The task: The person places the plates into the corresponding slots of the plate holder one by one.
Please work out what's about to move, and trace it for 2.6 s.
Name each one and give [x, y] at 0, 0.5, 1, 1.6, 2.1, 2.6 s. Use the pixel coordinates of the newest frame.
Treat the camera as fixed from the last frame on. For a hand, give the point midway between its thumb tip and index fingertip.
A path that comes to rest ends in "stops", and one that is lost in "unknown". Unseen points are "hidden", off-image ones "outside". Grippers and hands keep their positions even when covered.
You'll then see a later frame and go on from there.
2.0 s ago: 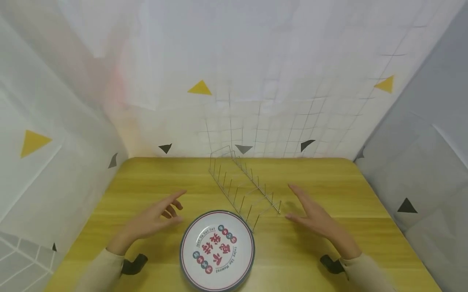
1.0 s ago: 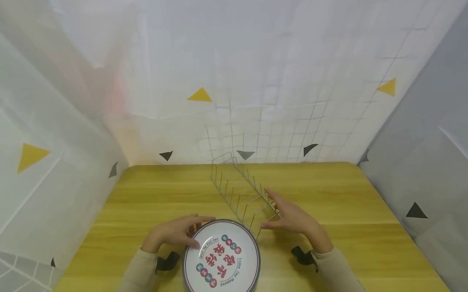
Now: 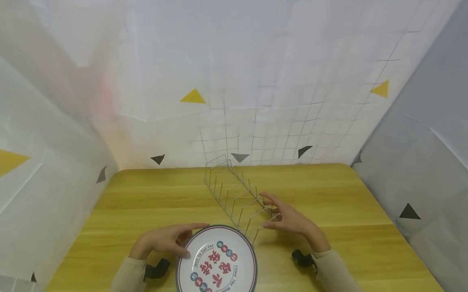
small white plate with red Chinese characters: [216, 265] [216, 266] [217, 265] [215, 264] [206, 255] [199, 198]
left hand: [204, 240] [204, 239] [203, 239] [203, 237] [193, 226] [174, 194]

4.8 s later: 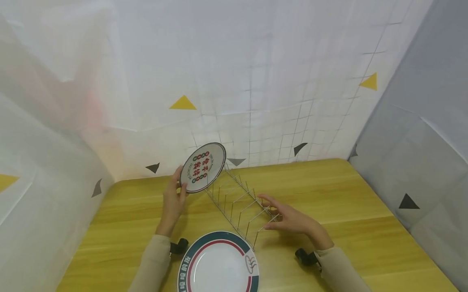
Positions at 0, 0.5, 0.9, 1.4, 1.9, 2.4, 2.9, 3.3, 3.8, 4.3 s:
plate with teal rim and red ring: [219, 271] [219, 271] [219, 271] [219, 271] [219, 271] [219, 271] [219, 271] [219, 271] [219, 267] [221, 257]
left hand: [189, 175] [195, 169] [199, 167] [198, 169] [198, 171] [192, 172] [227, 223] [222, 241] [220, 240] [222, 226]

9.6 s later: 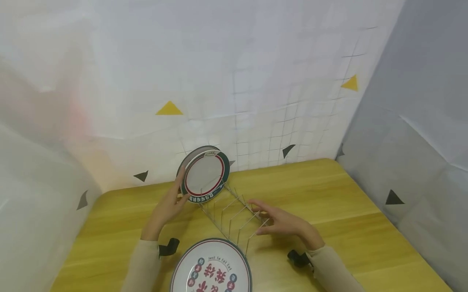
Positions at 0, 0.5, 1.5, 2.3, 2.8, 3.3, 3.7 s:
larger white plate with red Chinese characters: [211, 277] [211, 277] [211, 277] [212, 277] [210, 267] [214, 264] [228, 242]
left hand: [191, 181] [193, 198] [210, 244] [206, 246] [206, 233] [210, 230] [204, 212]

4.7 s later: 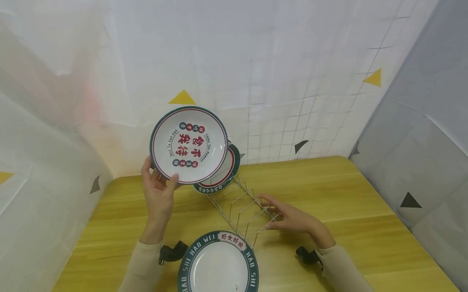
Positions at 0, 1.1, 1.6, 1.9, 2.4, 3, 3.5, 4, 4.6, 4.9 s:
larger white plate with red Chinese characters: [189, 145] [206, 160] [218, 168] [222, 172] [227, 175] stops
left hand: [171, 164] [184, 168] [195, 173] [200, 175] [203, 175] [208, 177] [210, 182] [199, 189] [212, 232] [211, 235]

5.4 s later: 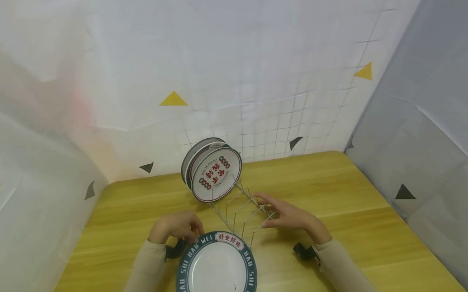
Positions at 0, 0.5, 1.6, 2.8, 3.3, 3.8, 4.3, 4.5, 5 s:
teal-rimmed HAO SHI HAO WEI plate: [216, 271] [214, 266] [219, 260] [190, 152] [194, 160] [208, 167] [211, 166] [215, 172] [224, 180]
left hand: [206, 241] [206, 234] [217, 226] [168, 167] [172, 169] [188, 174] [189, 174] [197, 176] [209, 180]

